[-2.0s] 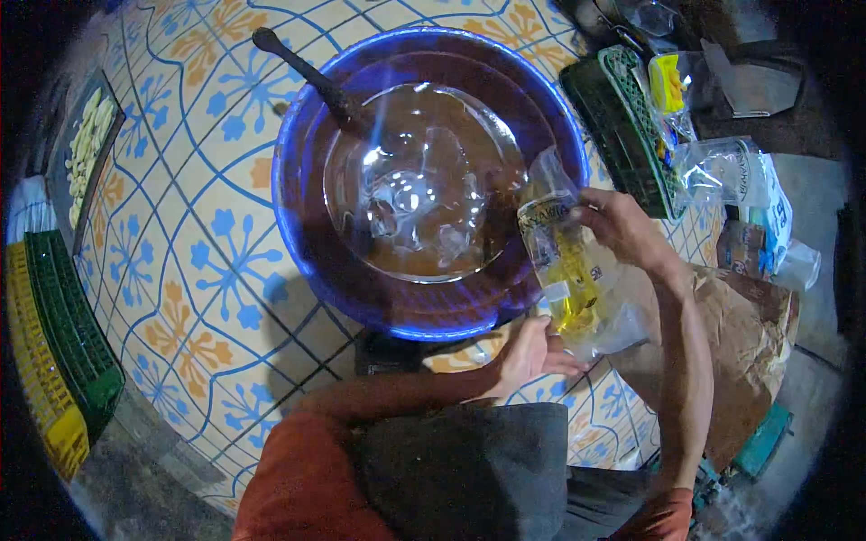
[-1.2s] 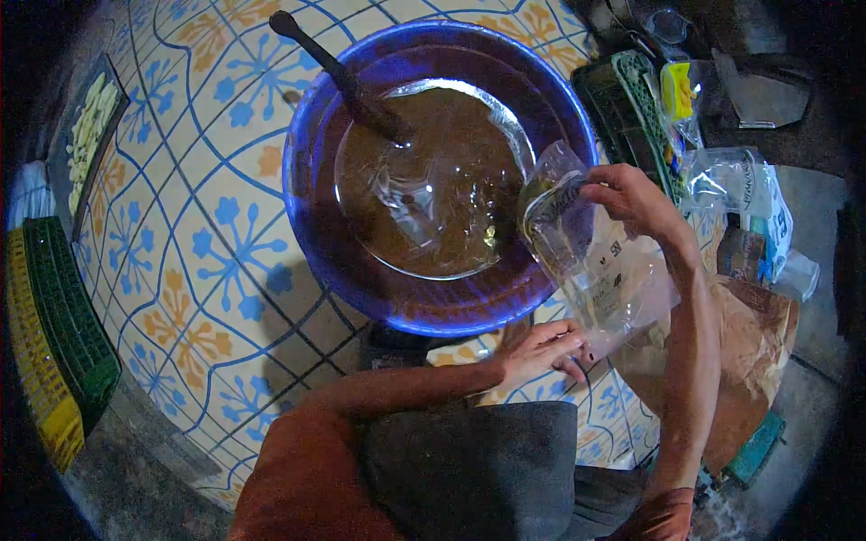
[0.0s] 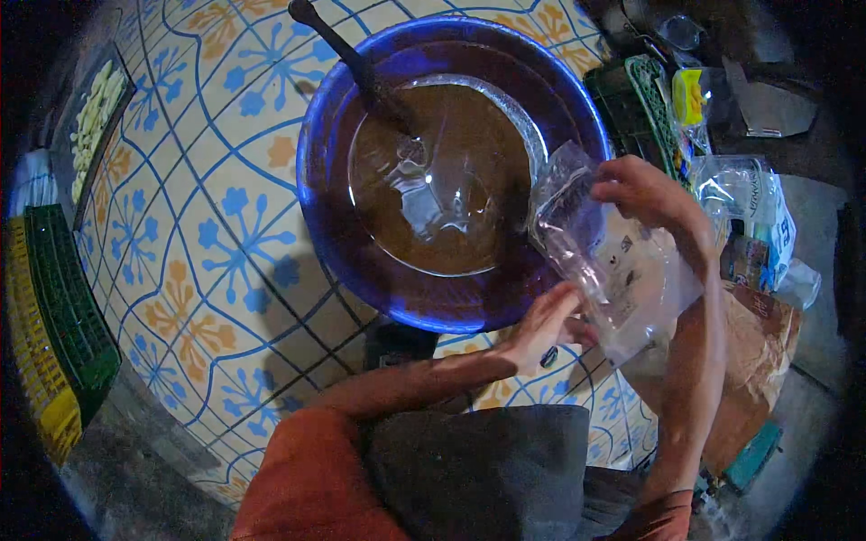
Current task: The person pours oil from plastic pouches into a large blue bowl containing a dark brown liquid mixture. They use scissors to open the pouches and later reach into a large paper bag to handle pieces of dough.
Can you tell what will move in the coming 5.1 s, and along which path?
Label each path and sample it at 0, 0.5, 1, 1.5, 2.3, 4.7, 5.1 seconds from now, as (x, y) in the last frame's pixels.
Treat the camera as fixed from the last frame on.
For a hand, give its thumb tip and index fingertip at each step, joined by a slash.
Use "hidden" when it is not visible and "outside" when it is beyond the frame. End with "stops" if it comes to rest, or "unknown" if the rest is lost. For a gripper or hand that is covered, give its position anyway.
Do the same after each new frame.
clear plastic oil pouch: (609, 254) (601, 254) (596, 249) (569, 239) (668, 225) (689, 158) (689, 158)
large brown paper sack: (737, 368) (737, 368) (737, 368) (737, 368) (737, 368) (729, 344) (733, 367)
left hand: (573, 290)/(586, 287) (555, 261)/(571, 260) (550, 256)/(564, 259) (525, 232)/(534, 234) (588, 218)/(592, 205) (737, 311)/(733, 285) (749, 344)/(746, 329)
right hand: (590, 199)/(594, 198) (593, 205)/(592, 200) (595, 198)/(598, 203) (609, 224)/(614, 232) (704, 267)/(696, 259) (839, 282)/(830, 267) (735, 393)/(756, 382)

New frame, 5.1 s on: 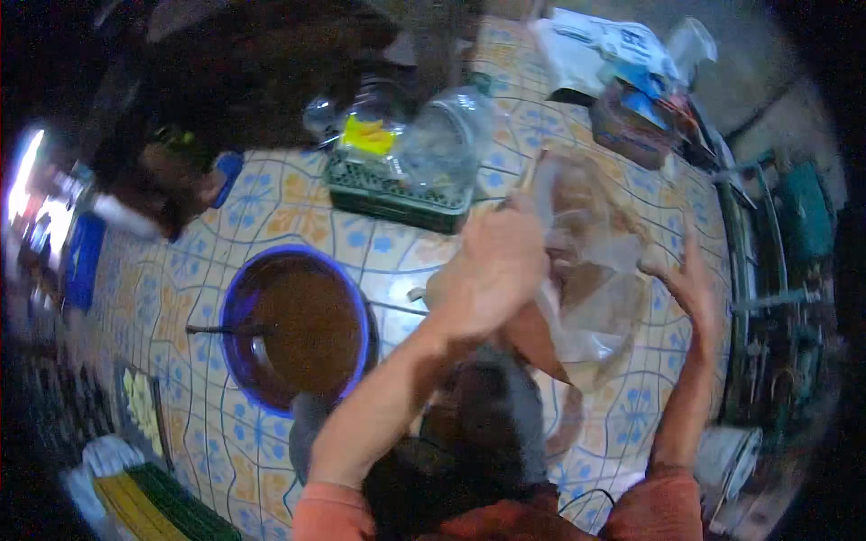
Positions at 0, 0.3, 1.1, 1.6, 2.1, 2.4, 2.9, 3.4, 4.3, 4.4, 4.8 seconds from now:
clear plastic oil pouch: (441, 142) (441, 142) (441, 142) (441, 142) (505, 208) (496, 214) (532, 197) (517, 182) (400, 217) stops
clear plastic oil pouch: (457, 140) (457, 140) (457, 140) (457, 140) (457, 140) (457, 140) (457, 140) (457, 140) (480, 148) (477, 153) (469, 156)
large brown paper sack: (575, 270) (569, 290) (560, 291) (554, 316) (551, 302) (549, 284) stops
left hand: (533, 250)/(518, 242) (521, 269)/(499, 269) (510, 345)/(512, 343) (485, 353)/(477, 339) (466, 393)/(459, 379) (405, 290)/(419, 307) (506, 227)/(499, 238) (506, 159)/(476, 141) (388, 208)/(388, 210) (382, 205)/(383, 208) (383, 201)/(383, 208)
right hand: (653, 268)/(682, 224) (661, 298)/(662, 285) (519, 294)/(519, 289) (659, 283)/(654, 290) (508, 239)/(519, 236) (507, 238)/(512, 244) (553, 214)/(548, 218) (550, 195)/(540, 202) (510, 158)/(508, 162) (511, 156)/(510, 160) (501, 160)/(497, 163)

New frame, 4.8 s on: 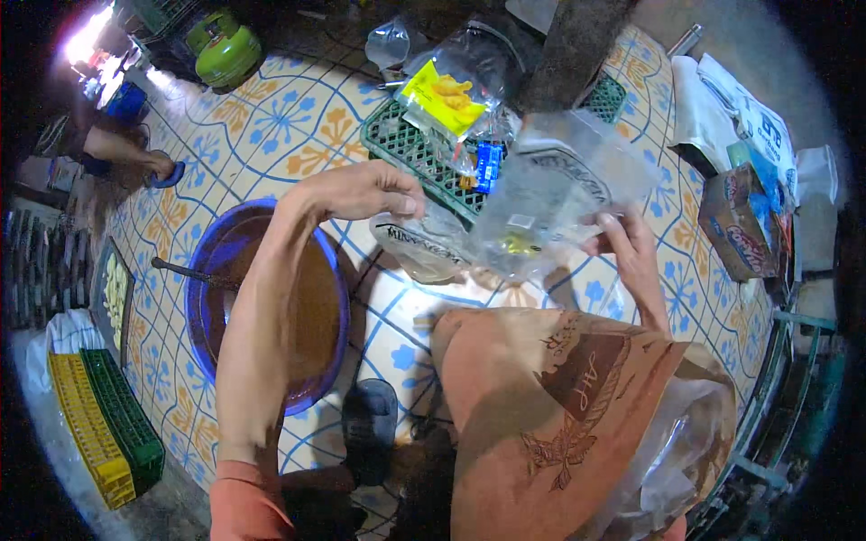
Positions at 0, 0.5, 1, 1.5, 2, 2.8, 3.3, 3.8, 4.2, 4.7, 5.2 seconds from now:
clear plastic oil pouch: (426, 243) (424, 238) (422, 223) (429, 212) stops
clear plastic oil pouch: (558, 192) (474, 224) (470, 229) (483, 249) stops
large brown paper sack: (582, 419) (582, 419) (574, 448) (568, 452) (578, 462) (576, 467) (578, 466) (582, 468) (585, 484) (573, 468) (571, 459)
round scoop bowl: hidden hidden hidden hidden (522, 411) (524, 419) (526, 424) (518, 418) (532, 449) (536, 453) (549, 465)
left hand: (410, 214)/(408, 220) (442, 186)/(447, 168) (426, 193)/(393, 152) (537, 509)/(504, 470) (542, 466)/(472, 464) (546, 462)/(474, 461) (560, 473)/(490, 470) (553, 466)/(493, 465) (558, 457)/(503, 440) outside outside
right hand: (597, 218)/(589, 216) (547, 258)/(542, 243) (723, 327)/(719, 314) (583, 467)/(590, 454) (512, 381)/(514, 373) (529, 396)/(527, 378) (529, 400)/(535, 366) (526, 412)/(517, 387) (557, 431)/(548, 410) (559, 427)/(551, 405) (573, 420)/(564, 400)

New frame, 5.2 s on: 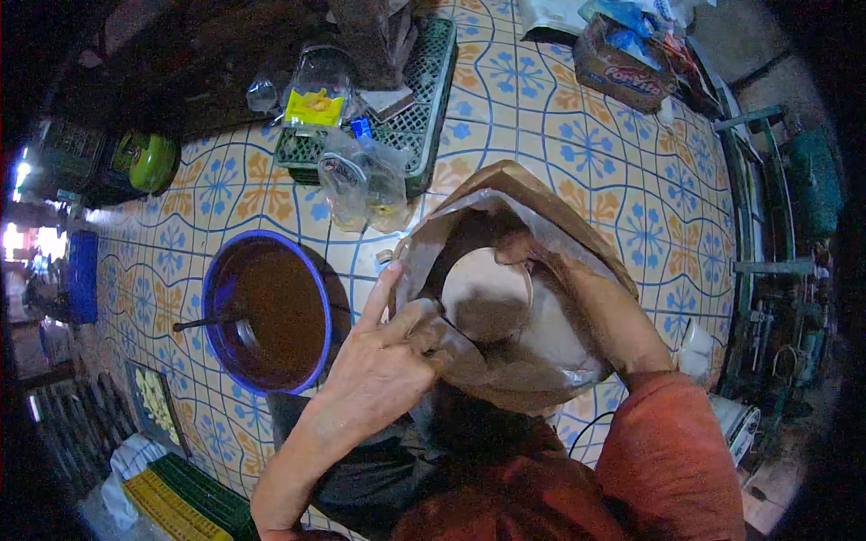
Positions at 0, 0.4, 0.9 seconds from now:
large brown paper sack: (511, 287) (502, 298) (478, 302)
round scoop bowl: (487, 293) (487, 282) (562, 276)
left hand: (429, 368)/(437, 359) (417, 370)/(421, 359) (427, 392)/(443, 369)
right hand: (499, 258)/(492, 252) (515, 254)/(510, 255) (598, 279)/(583, 265)

